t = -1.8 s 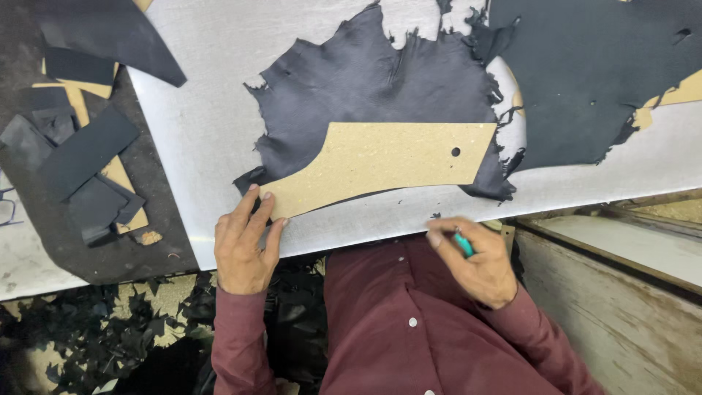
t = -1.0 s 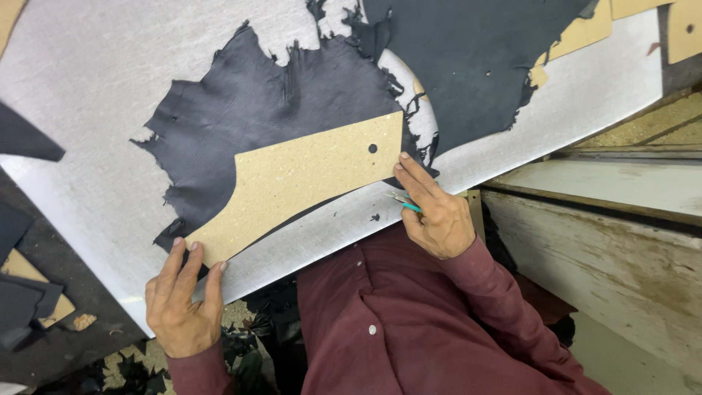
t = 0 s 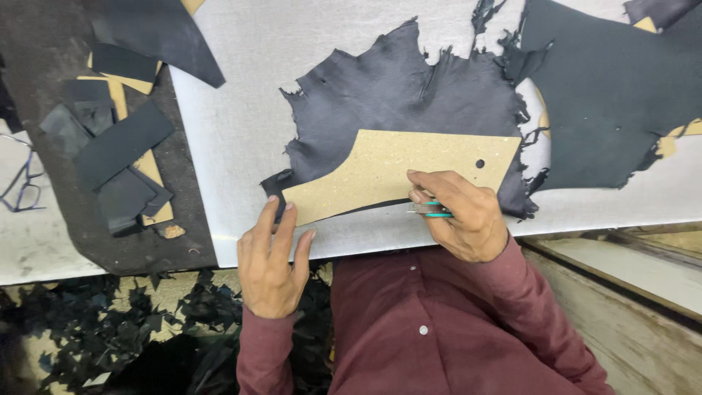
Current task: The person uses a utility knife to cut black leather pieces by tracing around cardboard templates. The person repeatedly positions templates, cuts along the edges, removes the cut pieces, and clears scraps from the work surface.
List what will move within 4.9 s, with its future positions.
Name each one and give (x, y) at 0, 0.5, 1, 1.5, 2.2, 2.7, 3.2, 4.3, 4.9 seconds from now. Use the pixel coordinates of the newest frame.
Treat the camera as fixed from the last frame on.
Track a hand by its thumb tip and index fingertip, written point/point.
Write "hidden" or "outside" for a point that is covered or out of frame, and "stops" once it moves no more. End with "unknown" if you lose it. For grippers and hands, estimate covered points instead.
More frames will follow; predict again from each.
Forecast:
teal utility knife: (433, 210) (490, 203) (450, 176) (450, 175) (412, 184) (352, 215) (355, 214) (489, 222) (493, 223)
left hand: (309, 233)/(291, 209) (283, 202)/(257, 182) (265, 196)/(257, 197) (293, 217)/(286, 188) (299, 175)/(279, 159) (283, 162)/(270, 161) (288, 202)/(255, 181) (300, 226)/(303, 203) (298, 222)/(300, 202)
right hand: (422, 196)/(417, 173) (469, 192)/(469, 178) (429, 183)/(443, 171) (426, 182)/(443, 166) (402, 181)/(402, 169) (355, 210)/(329, 185) (350, 213)/(330, 184) (492, 216)/(492, 187) (483, 218)/(491, 188)

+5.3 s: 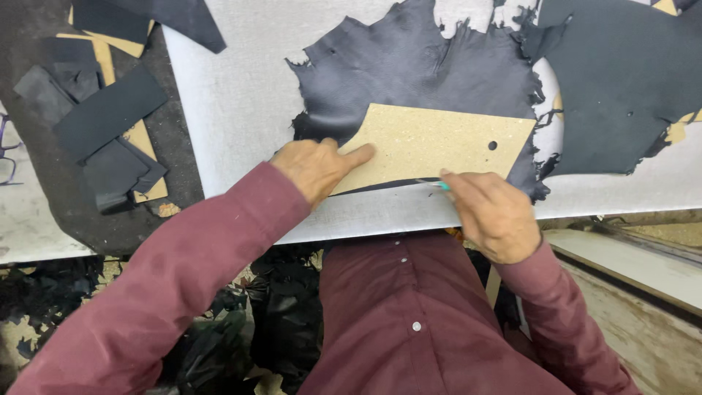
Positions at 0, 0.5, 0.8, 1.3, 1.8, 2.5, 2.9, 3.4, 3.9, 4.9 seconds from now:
teal utility knife: (441, 185) (497, 185) (532, 184) (593, 183) (518, 144) (538, 225) (529, 203) (382, 148) (380, 161) (430, 42)
curved cardboard template: (422, 145) (419, 147) (410, 147) (405, 152) (408, 150) (407, 154) (418, 159) (428, 151) (417, 148) (408, 163)
left hand: (329, 167)/(365, 148) (343, 185)/(399, 139) (321, 169)/(391, 143) (322, 172)/(385, 147) (362, 168)/(418, 140) (362, 167)/(418, 137) (392, 204)/(408, 164) (426, 260)/(400, 193) (424, 255)/(394, 196) (431, 256)/(407, 185)
right hand: (459, 196)/(447, 173) (344, 223)/(322, 203) (425, 198)/(412, 178) (607, 195)/(610, 176) (513, 149)/(528, 132) (530, 234)/(546, 215) (517, 196)/(528, 183) (336, 173)/(313, 159) (323, 193)/(295, 166) (405, 99)/(375, 91)

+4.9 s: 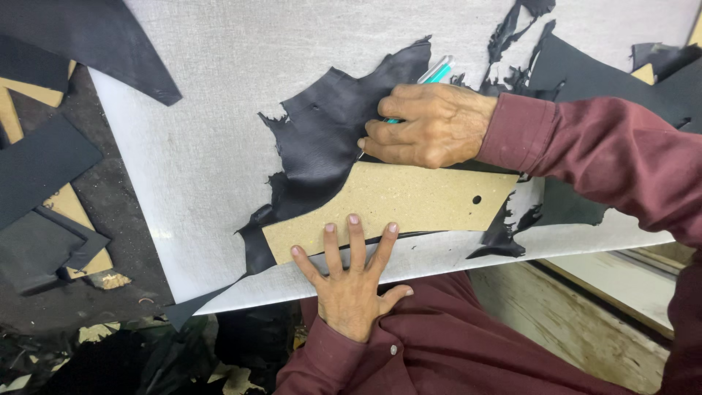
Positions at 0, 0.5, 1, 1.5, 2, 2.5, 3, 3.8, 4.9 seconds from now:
teal utility knife: (422, 88) (459, 144) (575, 185) (563, 208) (527, 243) (494, 275) (463, 305) (551, 238) (521, 226)
curved cardboard template: (389, 200) (373, 209) (375, 211) (388, 203) (435, 178) (442, 165) (422, 178) (454, 232) (570, 126)
ragged black leather hide: (346, 115) (346, 115) (346, 115) (346, 115) (346, 115) (346, 115) (346, 115) (418, 126) (461, 120)
left hand: (416, 293)/(392, 228) (405, 294)/(386, 227) (401, 302)/(375, 242) (387, 296)/(388, 234) (389, 191)/(444, 164) (383, 187)/(438, 152) (358, 216)/(399, 173) (331, 201)/(308, 183) (337, 231)/(321, 244)
right hand: (394, 144)/(363, 138) (387, 176)/(365, 154) (506, 183)/(499, 162) (561, 219)/(570, 206) (336, 262)/(336, 241) (342, 280)/(335, 242) (444, 291)/(467, 269) (518, 236)/(524, 224) (506, 214)/(521, 198)

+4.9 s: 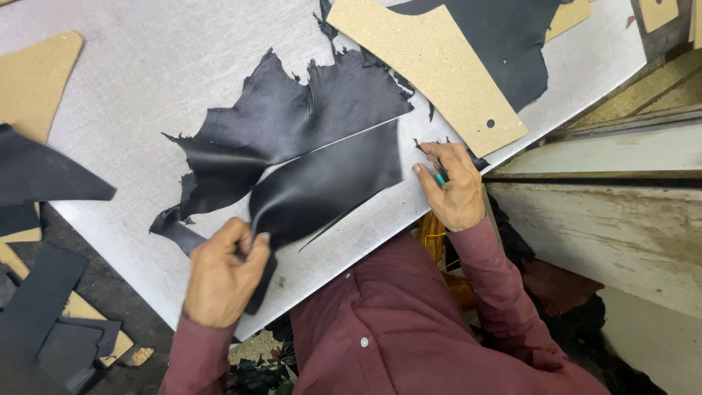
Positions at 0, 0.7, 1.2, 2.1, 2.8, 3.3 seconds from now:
teal utility knife: (439, 173) (536, 116) (362, 171) (395, 181) (456, 145) (384, 134)
curved cardboard template: (433, 64) (436, 65) (274, 236) outside outside outside
ragged black leather hide: (285, 115) (285, 115) (285, 115) (285, 115) (272, 108) (255, 157)
curved black leather panel: (324, 187) (279, 209) (264, 192) outside outside outside
left hand: (265, 240)/(253, 255) (239, 255)/(231, 254) (200, 261)/(238, 256) (1, 176)/outside (204, 169)/(176, 170) (216, 259)/(195, 270)
right hand: (420, 169)/(426, 148) (496, 109)/(508, 102) (345, 187)/(347, 179) (378, 173)/(378, 153) (443, 135)/(459, 112) (366, 131)/(377, 112)

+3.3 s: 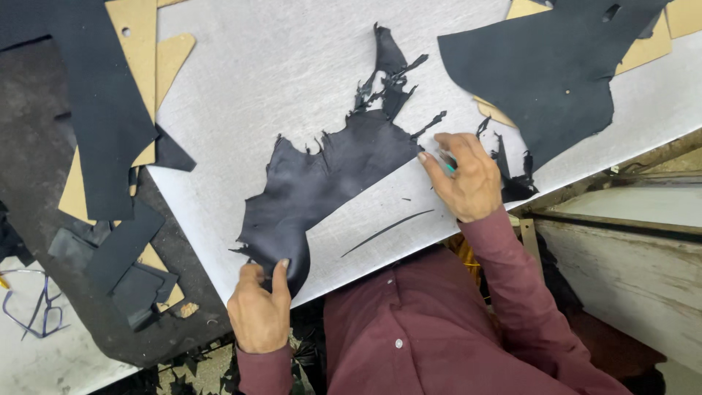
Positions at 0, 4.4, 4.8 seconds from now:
teal utility knife: (445, 162) (632, 146) (398, 165)
ragged black leather hide: (329, 176) (326, 183) (301, 177)
rectangular cardboard template with round hole: hidden (493, 97) (318, 206)
left hand: (282, 264)/(262, 273) (305, 245)/(271, 231) (297, 249)/(280, 233)
right hand: (428, 159)/(440, 142) (586, 134)/(596, 120) (379, 172)/(385, 154)

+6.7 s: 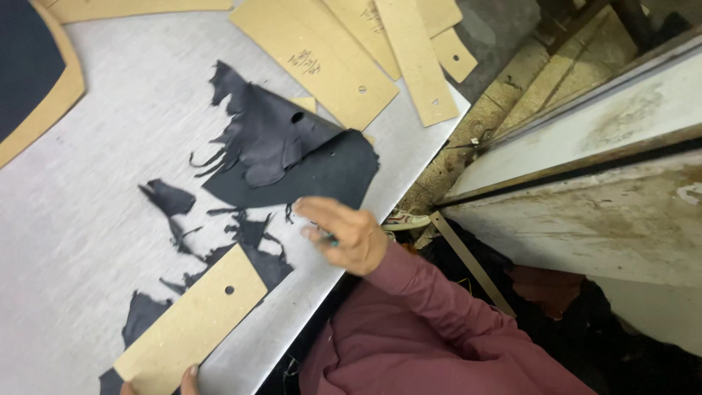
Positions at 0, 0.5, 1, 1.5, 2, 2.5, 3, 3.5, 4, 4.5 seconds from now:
teal utility knife: (327, 236) (429, 95) (473, 153) (456, 169) (288, 238) (233, 254) (306, 283) (312, 296) (308, 293) (318, 293)
ragged black leather hide: (154, 309) (154, 309) (154, 309) (154, 309) (166, 323) stops
rectangular cardboard template with round hole: (181, 336) (189, 327) (208, 318) (141, 228) stops
rectangular cardboard template with triangular hole: (415, 55) (386, 42) (419, 57) (388, 72) (253, 299) (215, 321) (209, 324) stops
right hand: (314, 229)/(306, 208) (400, 114)/(437, 81) (467, 98)/(466, 113) (460, 122)/(451, 136) (269, 252)/(264, 248) (218, 273)/(216, 265) (289, 279)/(267, 272) (308, 288)/(269, 283) (307, 286)/(267, 284) (318, 283)/(277, 279)

